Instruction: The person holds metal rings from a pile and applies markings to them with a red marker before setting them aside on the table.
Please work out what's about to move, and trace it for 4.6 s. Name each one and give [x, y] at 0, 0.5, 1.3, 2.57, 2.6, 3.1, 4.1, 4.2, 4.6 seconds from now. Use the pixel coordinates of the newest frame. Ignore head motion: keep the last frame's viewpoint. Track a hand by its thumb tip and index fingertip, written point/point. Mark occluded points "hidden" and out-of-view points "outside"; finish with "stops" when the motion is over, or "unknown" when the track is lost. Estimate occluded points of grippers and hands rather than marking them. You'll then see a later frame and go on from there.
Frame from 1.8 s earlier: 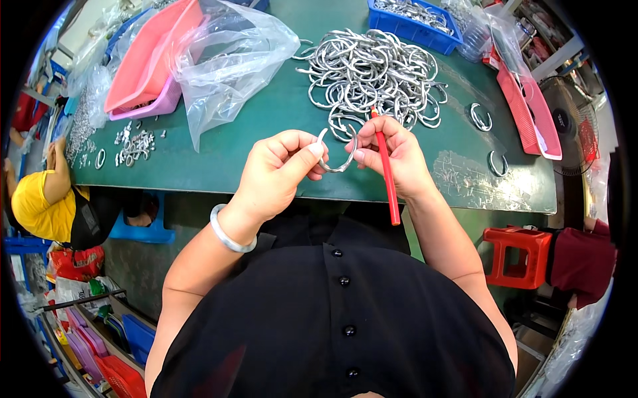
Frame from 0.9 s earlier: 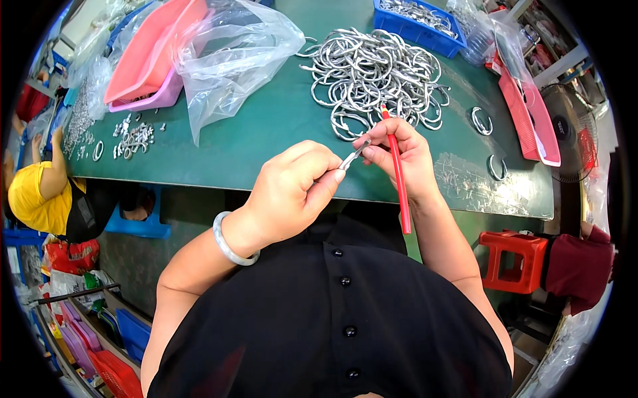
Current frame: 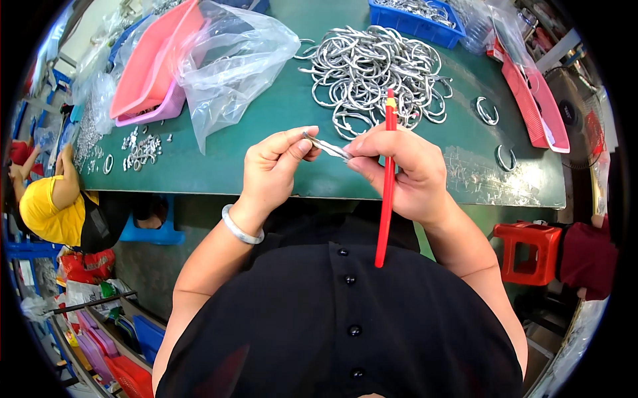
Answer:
red marking pencil: [388, 179] [405, 153] [406, 153] [406, 172] [406, 172] [412, 170] [425, 98] [422, 92] [383, 42]
open silver metal ring: [328, 147] [338, 142] [338, 139] [277, 143] [276, 142] [269, 129] [234, 61] [234, 61] hidden
left hand: [307, 143]/[315, 129] [311, 137]/[321, 145] [312, 139]/[319, 143] [295, 131]/[306, 129] [294, 131]/[305, 128] [285, 114]/[294, 116] [224, 68]/[218, 60] [234, 79]/[229, 69] [279, 126]/[276, 114]
right hand: [359, 159]/[363, 148] [365, 125]/[374, 115] [368, 127]/[371, 121] [379, 150]/[383, 143] [380, 150]/[384, 144] [391, 151]/[393, 144] [424, 86]/[427, 77] [420, 78]/[424, 70] [382, 29]/[383, 20]

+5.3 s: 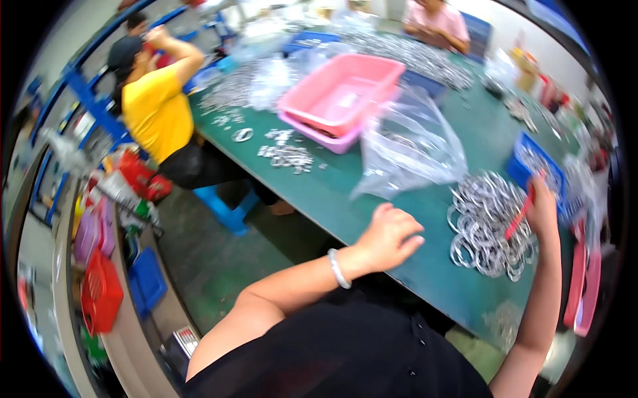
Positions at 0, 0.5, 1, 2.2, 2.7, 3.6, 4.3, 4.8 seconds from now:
red marking pencil: [523, 209] [523, 203] [526, 200] [482, 287] [473, 286] [473, 296] [477, 303] [482, 293]
open silver metal ring: hidden hidden hidden [451, 249] [443, 250] [454, 276] [445, 266] [447, 259]
left hand: [416, 240]/[418, 230] [419, 248]/[420, 238] [420, 255]/[421, 246] [434, 240]/[435, 249] [430, 238]/[430, 250] [434, 285]/[438, 278] [423, 256]/[439, 247] [428, 252]/[430, 261]
right hand: [531, 195]/[530, 186] [532, 192]/[532, 185] [533, 188]/[534, 182] [474, 259]/[478, 250] [461, 262]/[467, 254] [457, 273]/[471, 263] [465, 279]/[478, 275] [465, 270]/[478, 259]

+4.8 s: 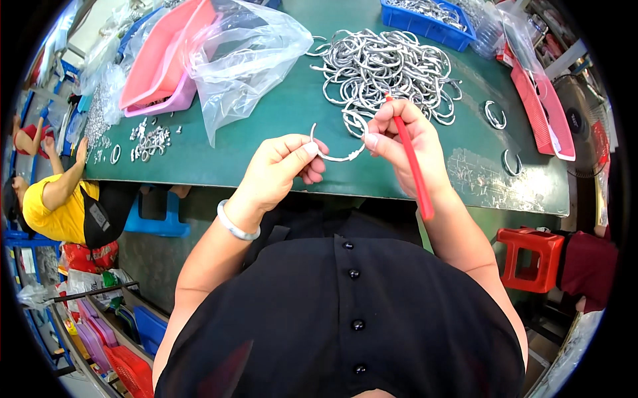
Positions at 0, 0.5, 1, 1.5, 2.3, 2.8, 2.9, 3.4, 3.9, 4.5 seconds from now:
red marking pencil: [411, 157] [411, 150] [402, 167] [428, 152] [411, 49] [432, 62] [433, 63] [412, 50] [423, 51] [426, 62]
open silver metal ring: [339, 139] [339, 139] [292, 147] [228, 63] hidden hidden hidden hidden hidden hidden
clear plastic bag: [245, 60] [245, 60] [245, 60] [245, 60] [247, 51] [241, 52] [248, 50] [241, 46] stops
left hand: [313, 144]/[324, 152] [314, 140]/[327, 150] [304, 134]/[317, 142] [225, 72]/[234, 73] [236, 68]/[229, 67] [213, 52]/[214, 48] [221, 59]/[222, 53] [238, 85]/[234, 63] [246, 126]/[245, 106] [265, 136]/[261, 121]
right hand: [369, 140]/[379, 120] [368, 137]/[376, 119] [367, 147]/[374, 134] [407, 128]/[411, 122] [407, 38]/[409, 31] [425, 40]/[432, 42] [425, 39]/[433, 42] [425, 43]/[419, 34] [435, 44]/[431, 40] [437, 58]/[433, 51]

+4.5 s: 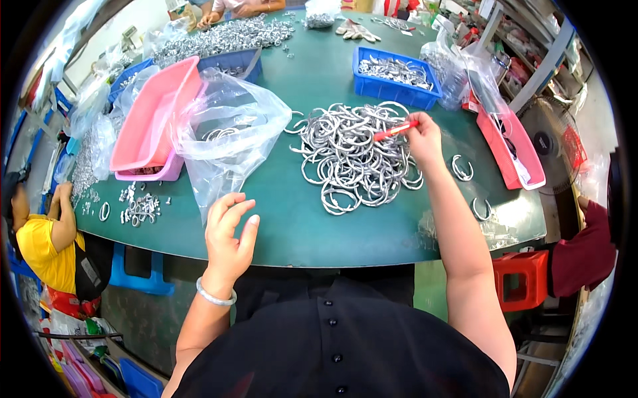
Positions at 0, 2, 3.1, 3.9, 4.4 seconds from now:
red marking pencil: [397, 130] [411, 155] [396, 127] [381, 170] [348, 223]
open silver metal ring: [393, 115] [410, 123] [391, 112] [386, 144] [317, 213]
left hand: [253, 218]/[250, 204] [266, 235]/[264, 221] [274, 238]/[274, 225] [282, 233]/[281, 220] [289, 205]/[303, 207]
right hand: [406, 125]/[403, 118] [419, 137]/[418, 136] [407, 121]/[403, 115] [386, 146]/[382, 143] [354, 210]/[343, 204]

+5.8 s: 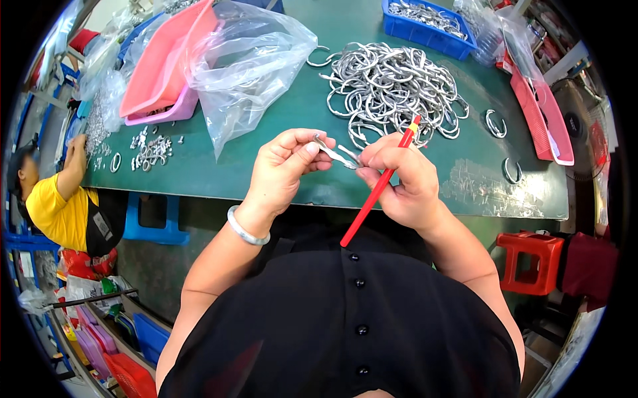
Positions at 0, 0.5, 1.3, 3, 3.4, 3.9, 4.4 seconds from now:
red marking pencil: [382, 182] [396, 186] [404, 183] [425, 164] [422, 166] [413, 180] [465, 155]
open silver metal ring: [338, 153] [354, 157] [373, 160] [359, 148] [358, 154] [351, 152] [221, 44]
left hand: [314, 143]/[323, 134] [319, 153]/[327, 141] [347, 167]/[353, 155] [331, 167]/[338, 157] [333, 168]/[336, 163] [324, 152]/[331, 159] [221, 52]/[215, 49]
right hand: [366, 170]/[375, 162] [379, 162]/[392, 156] [377, 162]/[388, 146] [385, 147]/[395, 137] [385, 141]/[389, 138] [379, 147]/[379, 144] [454, 114]/[431, 108]

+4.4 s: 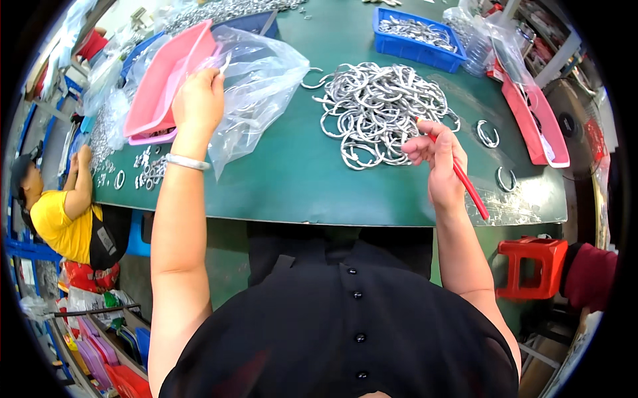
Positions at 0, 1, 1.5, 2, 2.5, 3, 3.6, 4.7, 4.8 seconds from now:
red marking pencil: [456, 169] [412, 109] [399, 97] [397, 95] [386, 72] [405, 101] [409, 95] [395, 158] [389, 165]
open silver metal ring: hidden hidden hidden hidden hidden hidden [401, 77] [360, 155] [353, 159]
left hand: [223, 76]/[218, 73] [286, 151]/[287, 144] [291, 161]/[291, 155] [298, 170]/[298, 164] [299, 173]/[298, 166] [300, 176]/[298, 169] [300, 183]/[299, 174] [330, 167]/[342, 159] [326, 165]/[338, 164]
right hand: [443, 131]/[422, 126] [410, 95]/[412, 89] [403, 84]/[394, 77] [398, 78]/[386, 69] [395, 54]/[384, 49] [410, 84]/[400, 81] [416, 81]/[405, 74] [380, 130]/[378, 118] [372, 136]/[371, 124]

